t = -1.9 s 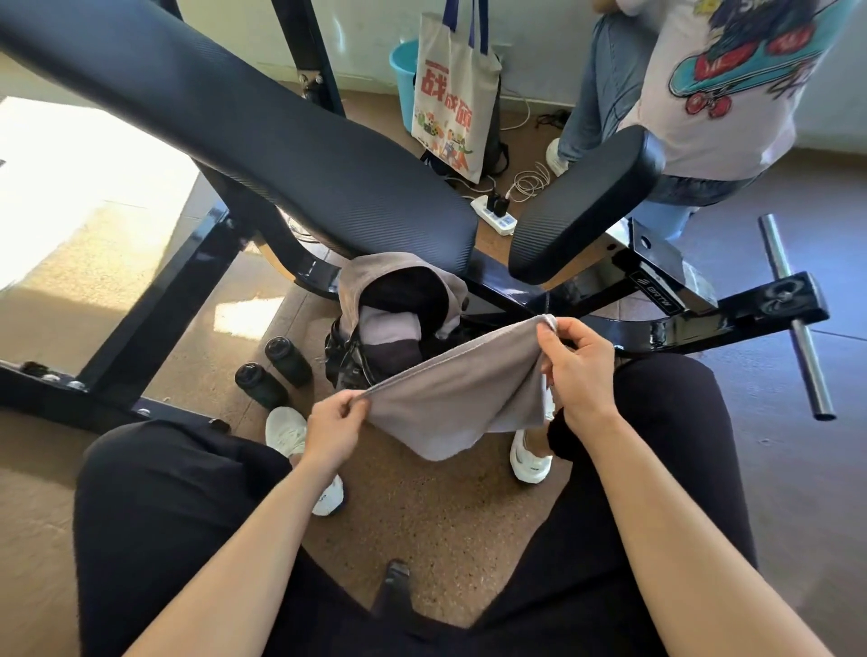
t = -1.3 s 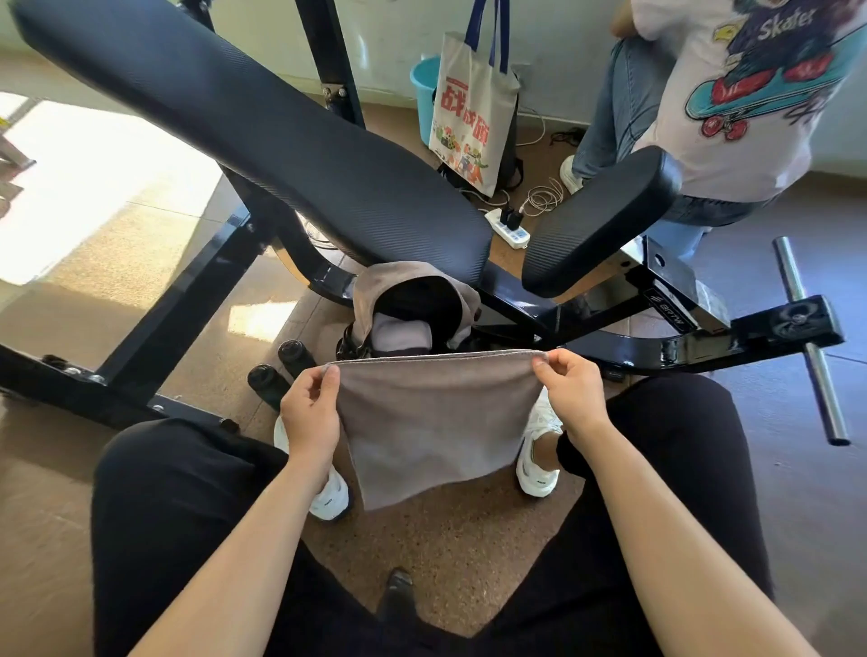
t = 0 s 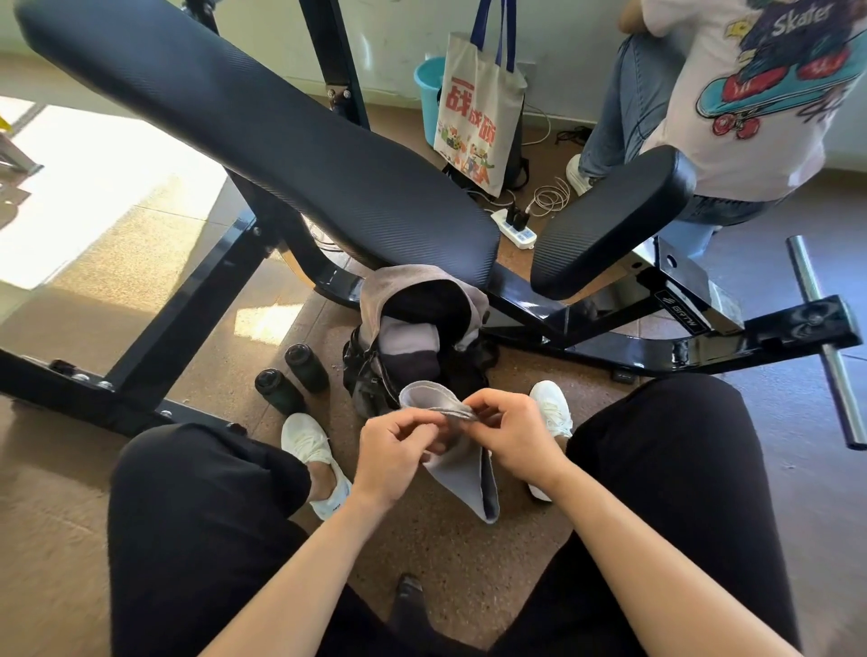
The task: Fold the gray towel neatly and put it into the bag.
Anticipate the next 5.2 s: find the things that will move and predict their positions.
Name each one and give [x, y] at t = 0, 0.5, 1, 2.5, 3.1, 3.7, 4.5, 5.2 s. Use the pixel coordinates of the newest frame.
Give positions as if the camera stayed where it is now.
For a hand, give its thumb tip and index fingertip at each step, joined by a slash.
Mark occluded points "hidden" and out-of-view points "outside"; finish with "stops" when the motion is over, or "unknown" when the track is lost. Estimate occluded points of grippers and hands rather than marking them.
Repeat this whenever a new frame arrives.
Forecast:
gray towel: [457, 458] [468, 437] [445, 433] [447, 428] [454, 413] [451, 409] [448, 420] [444, 443]
left hand: [429, 426]/[444, 417] [444, 447]/[446, 414] [432, 398]/[438, 394] [407, 383]/[407, 414] [430, 411]/[414, 380] [420, 407]/[430, 392] [397, 422]/[406, 418] [430, 409]/[438, 407]
right hand: [459, 425]/[455, 418] [494, 407]/[490, 401] [490, 385]/[483, 391] [483, 384]/[499, 415] [487, 391]/[481, 373] [471, 408]/[457, 399] [503, 402]/[483, 402] [467, 437]/[487, 421]

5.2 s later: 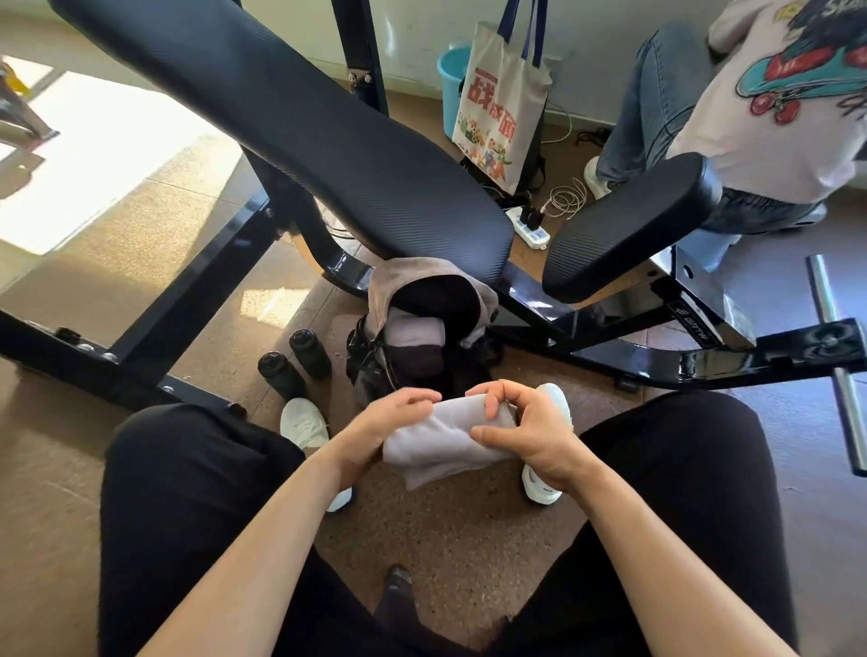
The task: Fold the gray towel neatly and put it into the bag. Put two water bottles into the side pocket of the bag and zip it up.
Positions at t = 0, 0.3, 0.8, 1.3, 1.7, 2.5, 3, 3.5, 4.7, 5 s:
gray towel: [447, 440] [455, 440] [433, 353] [447, 311] [427, 331] hidden hidden hidden [388, 321] [388, 321]
gray and black backpack: [424, 329] [424, 329] [424, 329] [430, 312] [429, 295] [404, 308] [399, 316] [407, 314] [428, 356] [427, 359]
dark green water bottle: [282, 375] [282, 375] [282, 375] [282, 375] [282, 375] [280, 373] [284, 382] [335, 323] [358, 298] [369, 317]
left hand: [435, 405]/[443, 403] [452, 462]/[457, 400] [421, 384]/[441, 364] [420, 337]/[438, 334] [413, 357]/[417, 345] [297, 362]/[297, 354] [285, 375]/[284, 353] [320, 296]/[316, 281] [377, 350]/[361, 336] [369, 348]/[363, 342]
right hand: [471, 436]/[492, 422] [479, 435]/[492, 419] [474, 347]/[463, 326] [463, 277]/[453, 262] [455, 256]/[444, 239] [388, 292]/[382, 277] [379, 316]/[372, 301] [348, 305]/[347, 268] [343, 294]/[333, 262] [360, 303]/[345, 279]

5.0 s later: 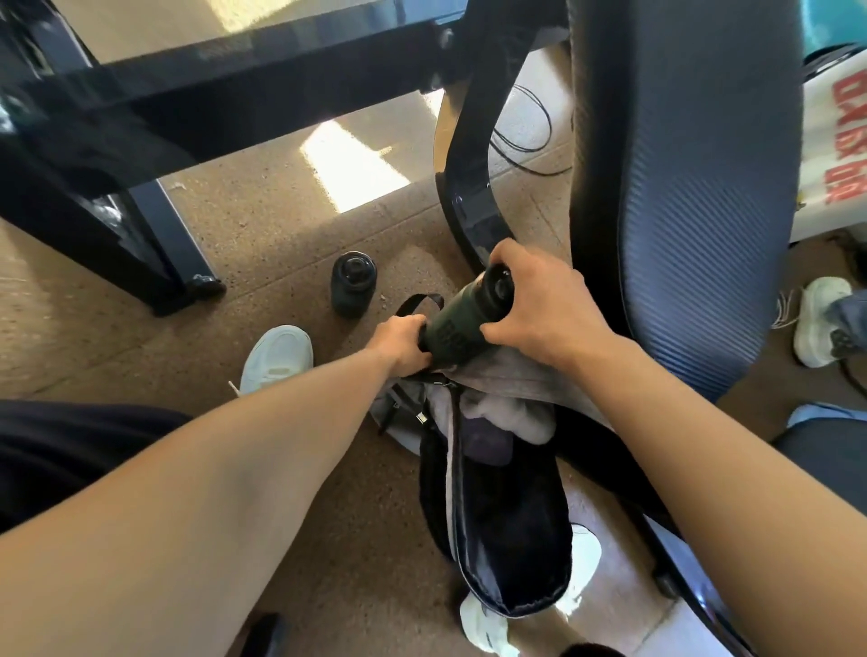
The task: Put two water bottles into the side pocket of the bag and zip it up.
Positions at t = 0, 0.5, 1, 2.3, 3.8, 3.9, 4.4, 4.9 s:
gray and black backpack: [499, 440] [487, 427] [487, 422] [534, 431] [555, 428] [554, 430] [559, 442] [562, 451]
dark green water bottle: [467, 318] [458, 334] [468, 345] [479, 338] [451, 349] [455, 343] [444, 370] [447, 379]
left hand: [433, 356]/[430, 335] [421, 319]/[418, 316] [433, 319]/[426, 317] [467, 362]/[478, 304] [431, 381]/[452, 327] [444, 377]/[450, 319] [429, 404]/[443, 343] [452, 405]/[449, 351]
right hand: [486, 326]/[492, 266] [456, 340]/[495, 318] [508, 367]/[496, 320] [468, 376]/[489, 338] [531, 346]/[518, 360] [530, 349]/[515, 362] [535, 366]/[522, 374] [531, 388]/[524, 396]

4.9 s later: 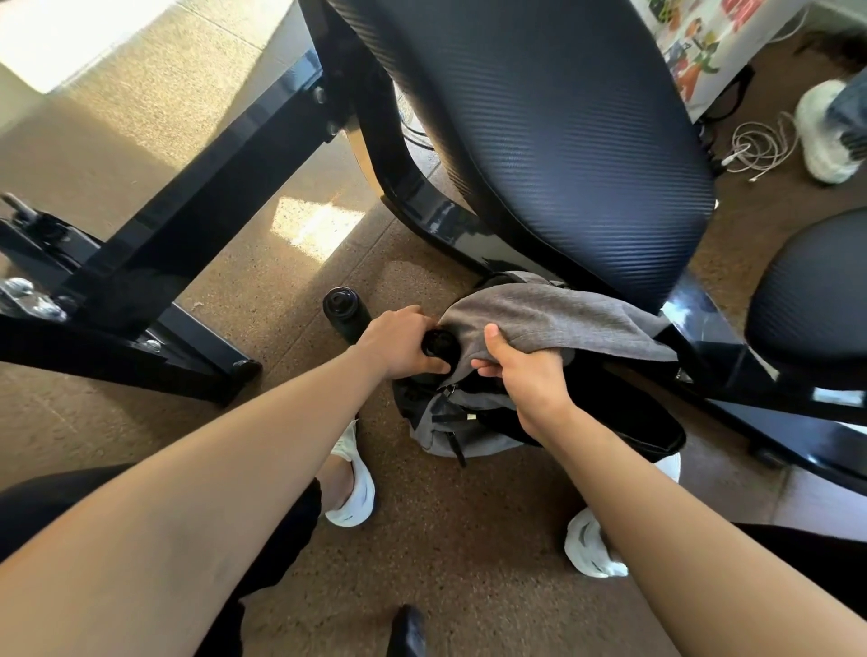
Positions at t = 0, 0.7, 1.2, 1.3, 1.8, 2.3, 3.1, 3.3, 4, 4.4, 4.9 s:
gray and black backpack: [535, 363] [533, 361] [519, 357] [521, 357] [550, 388] [550, 388] [584, 410] [548, 414] [545, 433] [517, 422] [514, 415]
dark green water bottle: [347, 313] [347, 313] [353, 315] [354, 322] [377, 366] [784, 489] [792, 463] [700, 483] [614, 458] [637, 474] [687, 439]
left hand: [451, 371]/[436, 330] [408, 354]/[422, 337] [356, 347]/[360, 296] [348, 344]/[356, 306] [380, 360]/[385, 308] [776, 450]/[734, 372] [535, 315]/[547, 314] [472, 325]/[483, 340] [516, 427]/[521, 404] [577, 441]/[581, 391] [592, 450]/[579, 389]
right hand: [488, 325]/[486, 334] [483, 333]/[476, 340] [477, 350]/[466, 351] [476, 350]/[465, 353] [453, 411]/[454, 392] [708, 456]/[735, 391] [746, 409]/[779, 390] [679, 429]/[679, 421] [606, 402]/[593, 402] [632, 425]/[607, 414] [695, 406]/[718, 409]

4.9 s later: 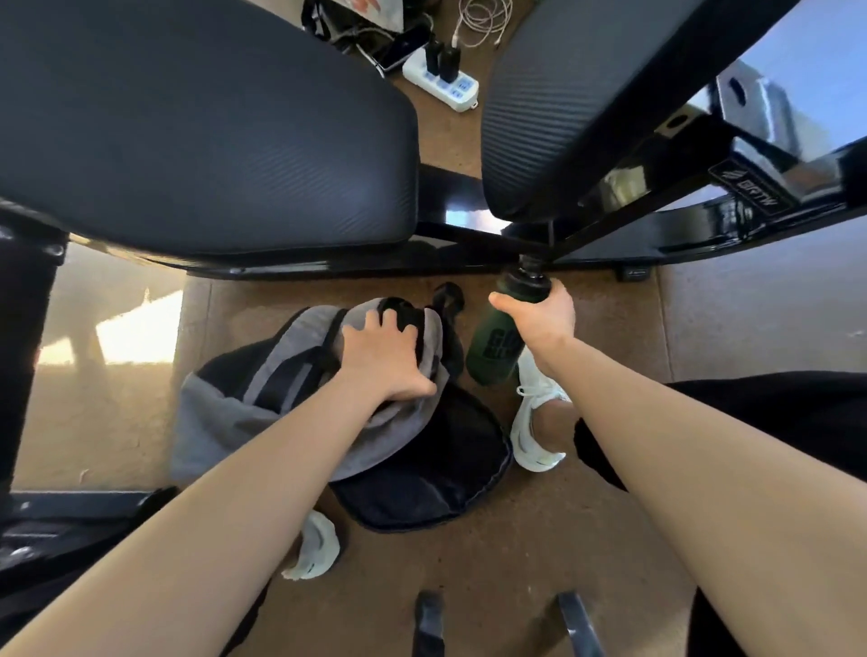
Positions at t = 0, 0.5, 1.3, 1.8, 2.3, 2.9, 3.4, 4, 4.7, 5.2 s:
gray and black backpack: [345, 406] [364, 409] [384, 445] [390, 448] [376, 449] [335, 432] [322, 435] [236, 398] [187, 422] [190, 433]
dark green water bottle: [507, 325] [499, 308] [505, 318] [495, 340] [488, 338] [472, 319] [455, 302] [411, 305] [365, 331] [320, 348]
left hand: [434, 388]/[406, 339] [440, 341]/[425, 307] [450, 347]/[447, 345] [431, 327]/[446, 335] [430, 318]/[449, 324] [509, 433]/[484, 438] [357, 378]/[351, 393] [255, 326]/[275, 324] [255, 329]/[280, 331] [357, 363]/[269, 321]
right hand: [491, 295]/[523, 281] [492, 295]/[526, 273] [511, 289]/[537, 284] [516, 329]/[527, 335] [502, 326]/[521, 330] [481, 295]/[515, 297] [451, 279]/[496, 261] [416, 283]/[449, 277] [342, 309]/[383, 271] [260, 359]/[311, 296]

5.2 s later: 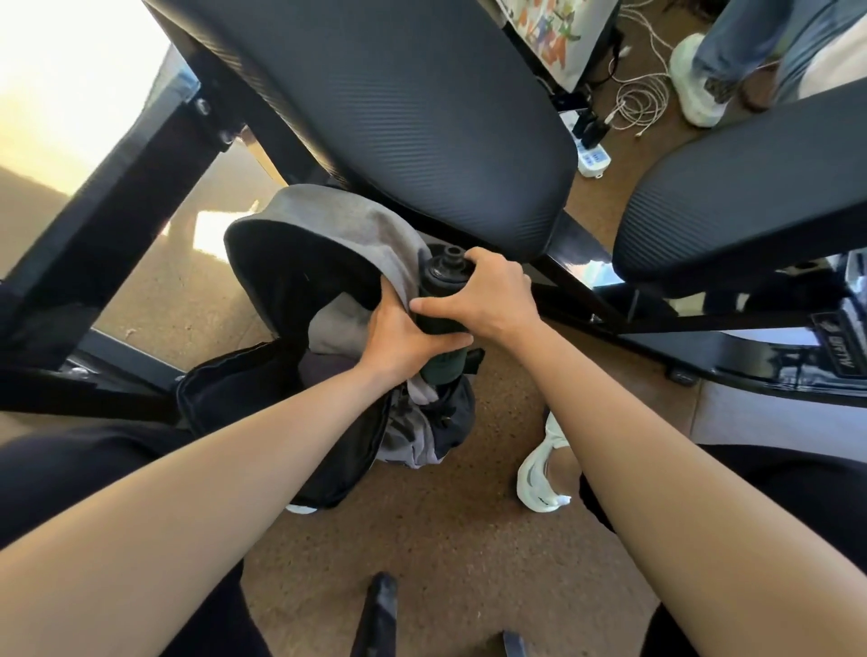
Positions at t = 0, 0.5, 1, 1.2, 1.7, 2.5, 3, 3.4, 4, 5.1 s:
gray and black backpack: [339, 332] [323, 326] [317, 329] [323, 327] [310, 323] [308, 335] [312, 335] [311, 329] [330, 309] [340, 312]
dark green water bottle: [446, 314] [412, 286] [391, 279] [396, 287] [385, 280] [391, 317] [394, 314] [389, 320] [398, 306] [439, 322]
left hand: [472, 339]/[407, 274] [429, 292]/[381, 263] [410, 287]/[365, 259] [419, 300]/[370, 266] [410, 288]/[322, 259] [419, 303]/[378, 280] [412, 302]/[378, 291] [371, 295]/[358, 306] [417, 304]/[387, 296] [389, 274]/[387, 290]
right hand: [408, 300]/[454, 270] [442, 368]/[451, 363] [458, 355]/[452, 358] [453, 340]/[448, 345] [437, 336]/[420, 290] [444, 347]/[430, 320] [456, 342]/[445, 330] [458, 358]/[451, 333] [448, 338]/[444, 327] [425, 362]/[443, 321]

